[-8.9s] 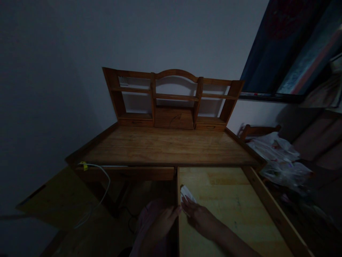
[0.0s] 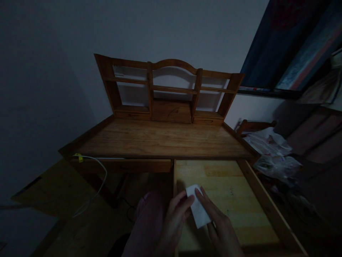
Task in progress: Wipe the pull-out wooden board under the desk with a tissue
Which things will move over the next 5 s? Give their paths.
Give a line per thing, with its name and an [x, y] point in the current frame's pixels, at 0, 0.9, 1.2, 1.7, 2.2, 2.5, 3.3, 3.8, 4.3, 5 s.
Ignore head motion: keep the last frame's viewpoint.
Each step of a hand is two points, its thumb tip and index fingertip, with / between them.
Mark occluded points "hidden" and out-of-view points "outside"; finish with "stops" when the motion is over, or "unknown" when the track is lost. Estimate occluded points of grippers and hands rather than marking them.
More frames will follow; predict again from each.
white tissue: [198, 206] [236, 185] [222, 191] [189, 193] [186, 196] [185, 197] [186, 196] [185, 197] [186, 196] [184, 203]
left hand: [193, 197]/[194, 191] [162, 191]/[173, 183] unknown
right hand: [209, 220]/[199, 194] [236, 196]/[238, 179] [227, 200]/[222, 186] [197, 208]/[188, 188] [198, 210]/[184, 193] [198, 211]/[183, 193] [198, 210]/[185, 190] [198, 211]/[182, 192] [197, 209]/[185, 188] [195, 218]/[181, 197]

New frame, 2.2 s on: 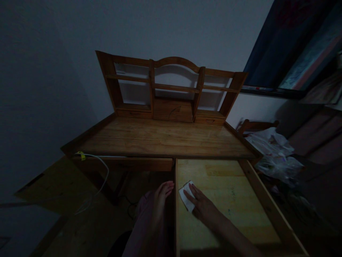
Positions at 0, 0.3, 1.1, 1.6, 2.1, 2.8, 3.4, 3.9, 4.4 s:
white tissue: [187, 196] [186, 196] [187, 195] [187, 196] [187, 195] [185, 202] [252, 200] [218, 200] [194, 205]
right hand: [200, 210]/[185, 192] [200, 210]/[185, 192] [199, 210]/[186, 189] [200, 210]/[184, 191] [198, 208]/[187, 188] [197, 217]/[182, 196] [258, 215]/[250, 194] [226, 215]/[217, 198] [201, 226]/[192, 201]

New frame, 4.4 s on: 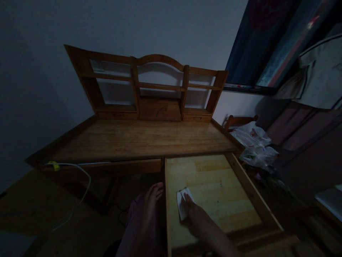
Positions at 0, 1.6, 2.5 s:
white tissue: [184, 202] [247, 207] [187, 207]
right hand: [191, 222]/[183, 198] [248, 215]/[246, 217] [190, 219]/[182, 203]

